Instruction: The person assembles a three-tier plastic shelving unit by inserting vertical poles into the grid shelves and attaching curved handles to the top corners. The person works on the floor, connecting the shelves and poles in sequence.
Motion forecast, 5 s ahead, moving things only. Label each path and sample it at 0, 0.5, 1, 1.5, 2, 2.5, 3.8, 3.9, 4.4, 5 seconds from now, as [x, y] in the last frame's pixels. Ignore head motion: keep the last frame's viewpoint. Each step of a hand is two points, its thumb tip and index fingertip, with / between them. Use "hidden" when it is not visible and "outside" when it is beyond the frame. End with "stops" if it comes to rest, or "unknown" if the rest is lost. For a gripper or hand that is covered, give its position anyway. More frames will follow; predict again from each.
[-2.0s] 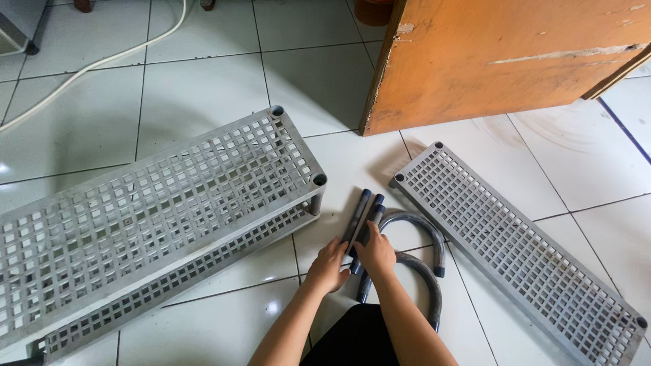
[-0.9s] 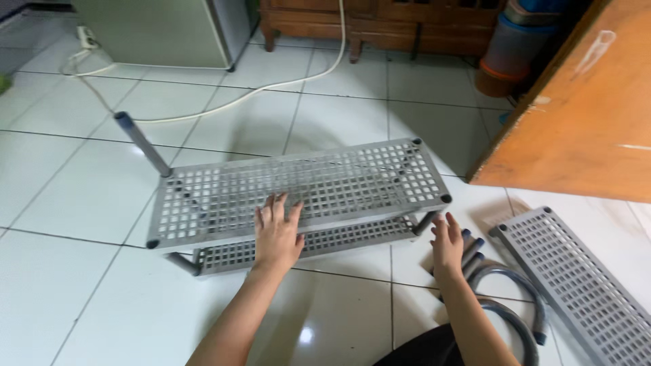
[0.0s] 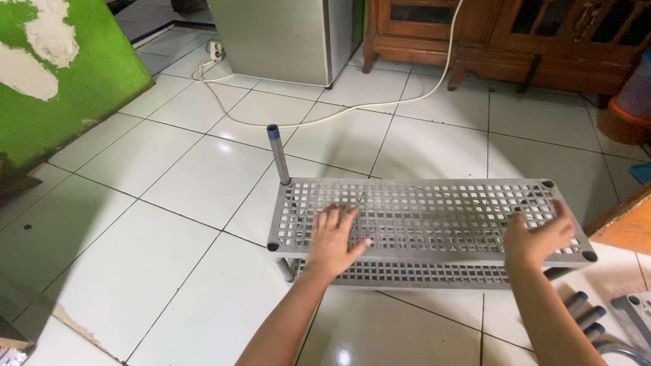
gray grid shelf with legs: [427, 219] [427, 219] [427, 219] [427, 219] [427, 219] [427, 219] [427, 219] [427, 219] [427, 219] [400, 224]
gray pole with blue ends: [279, 155] [281, 153] [282, 153] [285, 147] [275, 132] [354, 137] [576, 345] [583, 349] [565, 348] [565, 347]
left hand: [370, 240]/[355, 205] [288, 175]/[276, 161] [288, 171]/[285, 164] [279, 167]/[277, 157] [289, 177]/[274, 157] [351, 172]/[340, 155] outside/[529, 346] outside/[523, 349] [519, 345]/[517, 316] [506, 284]/[495, 267]
right hand: [522, 221]/[560, 206] [297, 180]/[299, 166] [292, 178]/[293, 169] [279, 162]/[285, 150] [261, 131]/[278, 144] [332, 131]/[343, 144] [556, 334]/[588, 336] [555, 337]/[589, 333] [550, 337]/[607, 343] [493, 298]/[500, 283]

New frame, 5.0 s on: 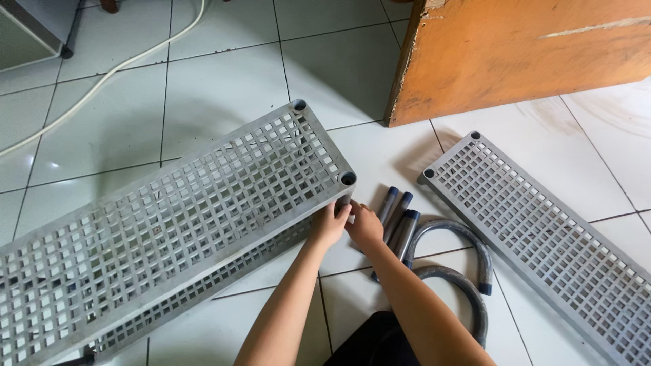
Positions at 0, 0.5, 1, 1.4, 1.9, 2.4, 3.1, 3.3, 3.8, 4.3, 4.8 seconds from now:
gray grid shelf with legs: [173, 229] [185, 226] [179, 224] [172, 237] [173, 233] [178, 240] [154, 242] [155, 238] [206, 201] [216, 200] [201, 210]
left hand: [350, 206]/[338, 191] [350, 208]/[344, 197] [352, 210]/[345, 200] [352, 194]/[341, 194] [308, 106]/[290, 112] [314, 113]/[298, 125] [232, 151]/[217, 137] [145, 200]/[141, 196] outside [138, 326]/[111, 329] [132, 333]/[110, 331]
right hand: [344, 225]/[347, 205] [346, 214]/[348, 203] [348, 216]/[348, 200] [357, 197]/[351, 185] [338, 174]/[334, 164] [346, 177]/[345, 170] [316, 126]/[321, 105] [209, 167]/[204, 139] outside [35, 352]/[2, 344] [33, 354]/outside

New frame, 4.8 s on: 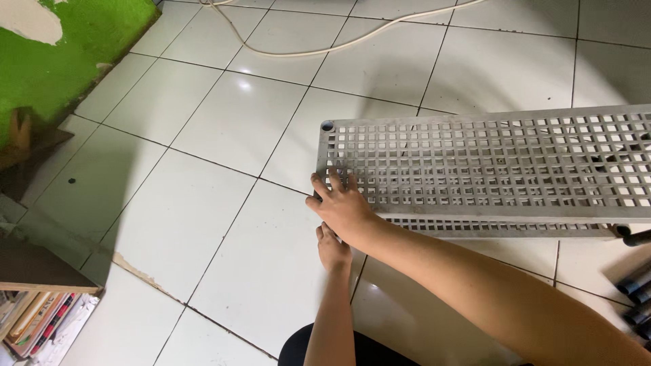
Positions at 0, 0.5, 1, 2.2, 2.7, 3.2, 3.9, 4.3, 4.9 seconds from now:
gray grid shelf with legs: [488, 168] [492, 165] [468, 165] [504, 172] [512, 191] outside outside outside outside
left hand: [345, 235]/[331, 224] [337, 243]/[332, 223] [336, 183]/[331, 169] [350, 142]/[330, 115] [505, 247]/[566, 208] [609, 246]/outside outside outside outside
right hand: [328, 212]/[316, 194] [331, 214]/[312, 196] [322, 139]/[332, 113] [475, 114]/[490, 97] [506, 136]/[519, 129] outside outside outside outside

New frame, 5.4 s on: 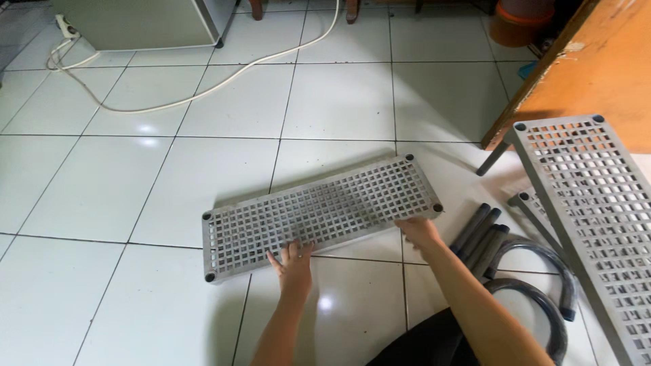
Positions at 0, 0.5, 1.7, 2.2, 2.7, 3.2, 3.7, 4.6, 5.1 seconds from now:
gray grid shelf with legs: [600, 224] [600, 224] [623, 275] [630, 253] [531, 174] [351, 174] [318, 184] [325, 183] [332, 180]
flat gray grid shelf: [320, 217] [316, 214] [317, 236] stops
left hand: [302, 266]/[309, 245] [288, 266]/[297, 254] [554, 239]/[529, 223] [571, 227]/[553, 218] [494, 202]/[471, 183] [358, 222]/[334, 213] [339, 233]/[314, 240] [321, 244]/[291, 247] [243, 278]/[218, 267]
right hand: [394, 223]/[400, 228] [369, 235]/[368, 240] outside outside [565, 133]/[563, 134] [370, 117]/[375, 108] [322, 142]/[325, 133] [307, 164]/[307, 139] [275, 255]/[238, 221]

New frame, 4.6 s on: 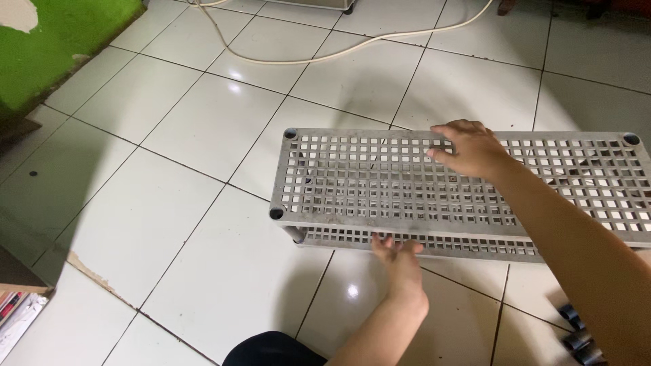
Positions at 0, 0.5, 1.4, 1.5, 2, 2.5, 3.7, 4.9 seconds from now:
gray grid shelf with legs: [463, 183] [470, 179] [446, 180] [444, 178] [428, 180] [433, 183] [482, 201] [421, 192]
left hand: [420, 247]/[378, 237] [310, 248]/[289, 229] [309, 232]/[301, 223] [310, 233]/[303, 226] [308, 235]/[300, 229] [288, 235]/[291, 219] [588, 252]/[628, 216] [634, 248]/[634, 233]
right hand: [428, 156]/[434, 129] [369, 240]/[342, 192] [338, 212]/[331, 176] [320, 169]/[326, 138] [303, 137]/[320, 135] [307, 138]/[323, 138] outside [544, 270]/[538, 255]

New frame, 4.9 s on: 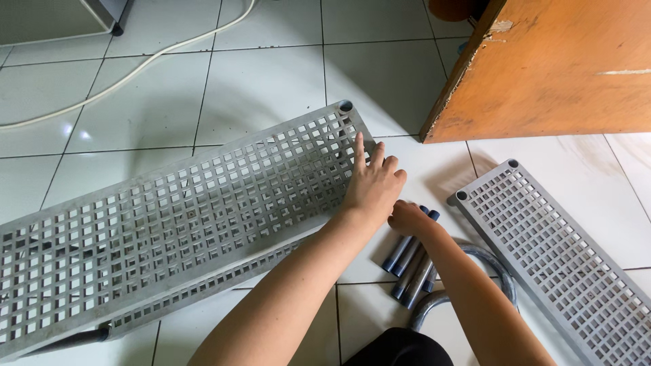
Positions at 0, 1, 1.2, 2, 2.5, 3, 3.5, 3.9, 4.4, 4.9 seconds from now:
gray grid shelf with legs: [183, 224] [215, 213] [214, 214] [203, 215] stops
dark gray pole with blue ends: [400, 249] [400, 249] [400, 249] [400, 249] [400, 249] [416, 233] [480, 173] [427, 141] [416, 144] [403, 148]
left hand: [396, 190]/[394, 176] [368, 129]/[339, 104] [366, 131]/[339, 105] [392, 156]/[378, 119] [422, 236]/[415, 211] [406, 264]/[394, 246] [432, 194]/[445, 160] [392, 175]/[403, 152] [395, 183]/[395, 157] [391, 188]/[381, 155]
right hand: [386, 220]/[379, 209] [352, 171]/[350, 156] [351, 171]/[350, 156] [390, 208]/[391, 190] [404, 239]/[398, 224] [410, 244]/[401, 229] [441, 174]/[448, 162] [401, 159]/[407, 139] [399, 168]/[397, 147] [417, 180]/[411, 141]

